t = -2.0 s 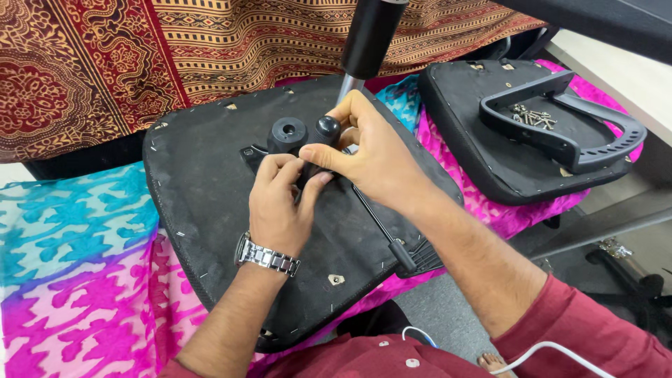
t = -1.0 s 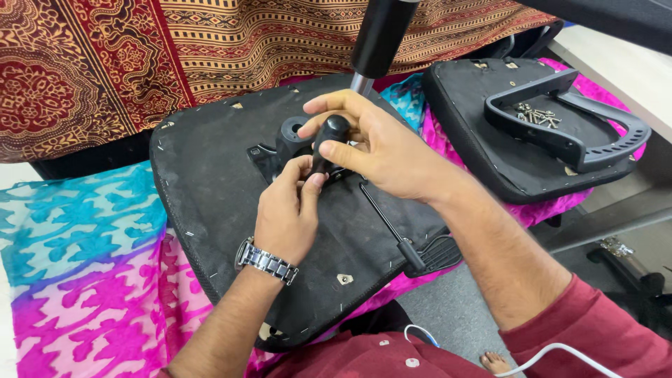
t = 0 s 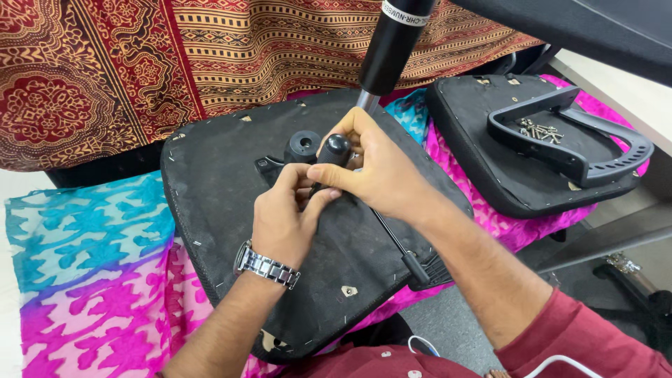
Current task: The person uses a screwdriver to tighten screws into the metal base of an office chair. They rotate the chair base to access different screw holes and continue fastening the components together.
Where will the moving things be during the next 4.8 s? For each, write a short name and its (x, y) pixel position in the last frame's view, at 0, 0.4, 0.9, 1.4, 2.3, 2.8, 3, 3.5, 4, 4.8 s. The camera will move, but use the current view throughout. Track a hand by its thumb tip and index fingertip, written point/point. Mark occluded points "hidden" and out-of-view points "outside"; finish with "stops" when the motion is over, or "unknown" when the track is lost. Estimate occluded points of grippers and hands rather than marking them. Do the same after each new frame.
black-handled screwdriver: (332, 156) (336, 156) (327, 161) (343, 162) (345, 160) (340, 161) (339, 160) (337, 164) (341, 163) (332, 161)
left hand: (332, 190)/(316, 173) (336, 195)/(320, 173) (326, 193)/(322, 172) (337, 202)/(326, 179) (334, 200)/(328, 176) (331, 195)/(324, 172) (332, 196)/(322, 178) (332, 193)/(324, 174) (335, 198)/(325, 174) (335, 206)/(321, 175)
right hand: (313, 171)/(328, 140) (319, 170)/(334, 139) (338, 170)/(327, 142) (319, 173)/(326, 158) (330, 168)/(326, 140) (329, 168)/(322, 134) (322, 175)/(334, 141) (334, 173)/(323, 147) (327, 180)/(331, 164) (314, 176)/(328, 156)

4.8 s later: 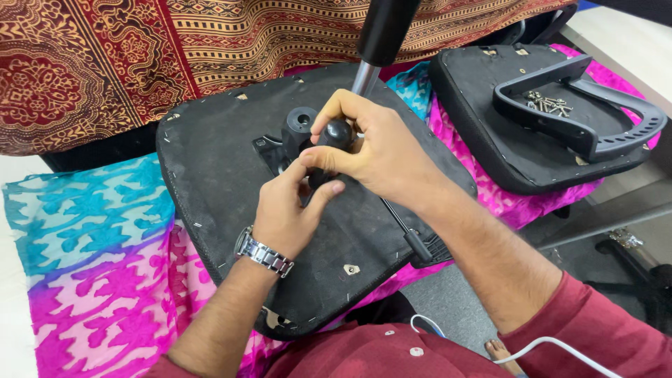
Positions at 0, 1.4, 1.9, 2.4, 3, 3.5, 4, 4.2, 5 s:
left hand: (335, 188)/(321, 157) (330, 186)/(319, 155) (331, 180)/(314, 161) (326, 177)/(309, 156) (329, 177)/(320, 149) (336, 181)/(321, 155) (330, 180)/(319, 153) (338, 182)/(324, 159) (328, 177)/(320, 158)
right hand: (313, 157)/(328, 136) (319, 161)/(328, 131) (322, 179)/(324, 133) (321, 160)/(311, 121) (328, 166)/(315, 112) (325, 160)/(332, 134) (332, 172)/(321, 119) (324, 155)/(342, 125) (317, 157)/(319, 119)

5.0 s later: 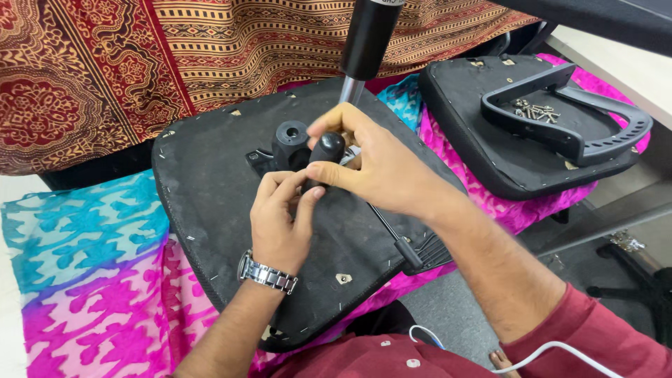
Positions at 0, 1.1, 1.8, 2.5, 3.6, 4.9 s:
black-handled screwdriver: (326, 154) (320, 160) (348, 172) (409, 205) (337, 189) (387, 175)
metal chair base plate with gas cylinder and lever: (291, 152) (291, 152) (291, 152) (291, 152) (298, 155) (315, 165)
left hand: (320, 189)/(312, 171) (315, 192)/(305, 173) (323, 201)/(320, 181) (258, 184)/(254, 168) (244, 167)/(254, 159) (249, 164)/(252, 157)
right hand: (305, 172)/(307, 135) (316, 187)/(303, 153) (316, 185)/(337, 167) (393, 154)/(400, 178) (307, 182)/(311, 171) (355, 154)/(355, 140)

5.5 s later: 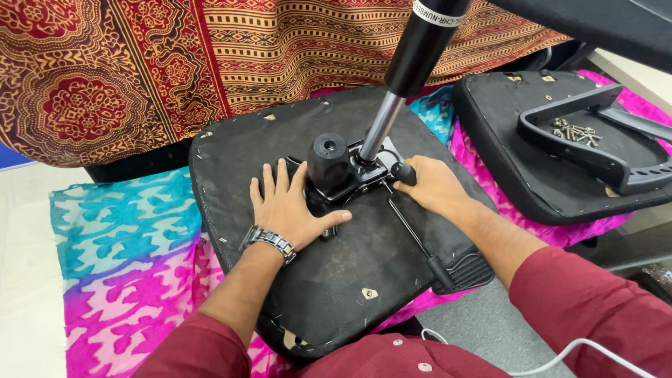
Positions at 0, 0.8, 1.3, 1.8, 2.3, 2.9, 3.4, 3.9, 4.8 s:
black-handled screwdriver: (405, 174) (404, 175) (404, 179) (406, 180) (416, 199) (481, 199) (516, 218) (531, 214) (566, 199)
metal chair base plate with gas cylinder and lever: (352, 176) (355, 176) (356, 177) (357, 179) (360, 179) (350, 136) stops
left hand: (345, 218)/(300, 164) (326, 200)/(279, 155) (327, 204)/(285, 149) (329, 205)/(285, 151) (314, 205)/(282, 170) (392, 220)/(386, 202) (459, 228)/(456, 207) (535, 249)/(528, 244) (546, 243)/(545, 232)
right hand: (396, 186)/(402, 174) (396, 187)/(400, 176) (396, 187)/(396, 177) (399, 188)/(396, 178) (408, 209)/(398, 178) (453, 205)/(449, 189) (488, 218)/(483, 209) (506, 217)/(498, 210) (558, 222)/(550, 222)

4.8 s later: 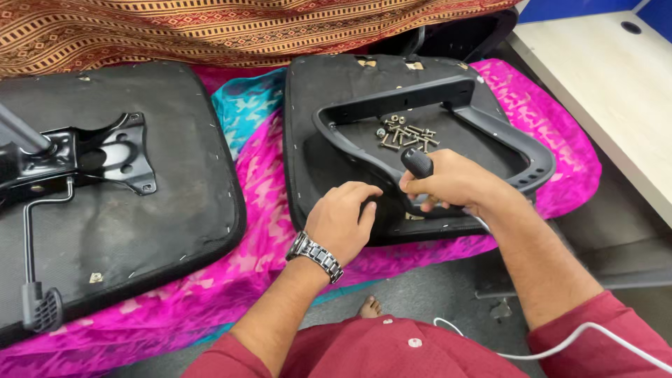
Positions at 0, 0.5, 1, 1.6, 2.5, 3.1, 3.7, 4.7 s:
black-handled screwdriver: (422, 168) (424, 162) (407, 137) (392, 168) (334, 179) (254, 212) (256, 166) (219, 176)
small silver screw: hidden hidden hidden hidden (303, 200) (233, 231) (228, 229) (234, 229)
left hand: (373, 206)/(377, 196) (374, 225)/(375, 219) (372, 203)/(373, 183) (362, 187)/(356, 183) (301, 210)/(299, 189) (227, 233)/(229, 219) (228, 232)/(231, 223) (235, 236)/(234, 231)
right hand: (410, 190)/(409, 191) (420, 179)/(430, 155) (400, 157)/(406, 148) (365, 185)/(363, 186) (312, 200)/(311, 200) (241, 233)/(241, 232) (246, 148)/(254, 140) (208, 186)/(216, 153)

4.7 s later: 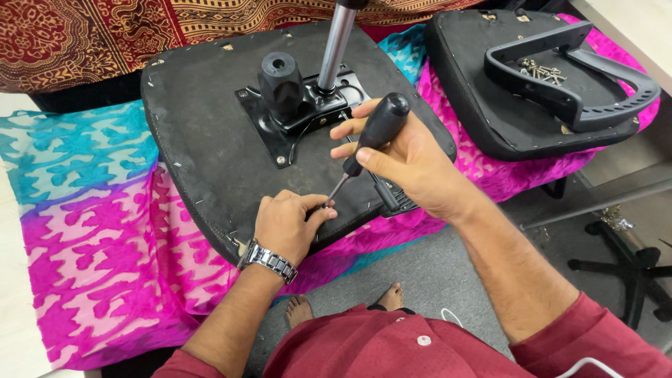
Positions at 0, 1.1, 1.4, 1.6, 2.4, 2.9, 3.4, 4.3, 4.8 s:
black-handled screwdriver: (370, 141) (347, 136) (340, 146) (340, 144) (357, 136) (355, 144) (369, 143) (357, 145) (356, 148)
left hand: (335, 211)/(328, 207) (337, 214)/(332, 207) (336, 213)/(332, 211) (339, 216)/(334, 210) stops
right hand: (364, 151)/(360, 118) (337, 171)/(331, 137) (328, 177)/(324, 143) (328, 177)/(330, 150) (341, 174)/(333, 159) (341, 176)/(340, 153) (352, 176)/(342, 159) (343, 185)/(332, 161) (340, 192)/(337, 170)

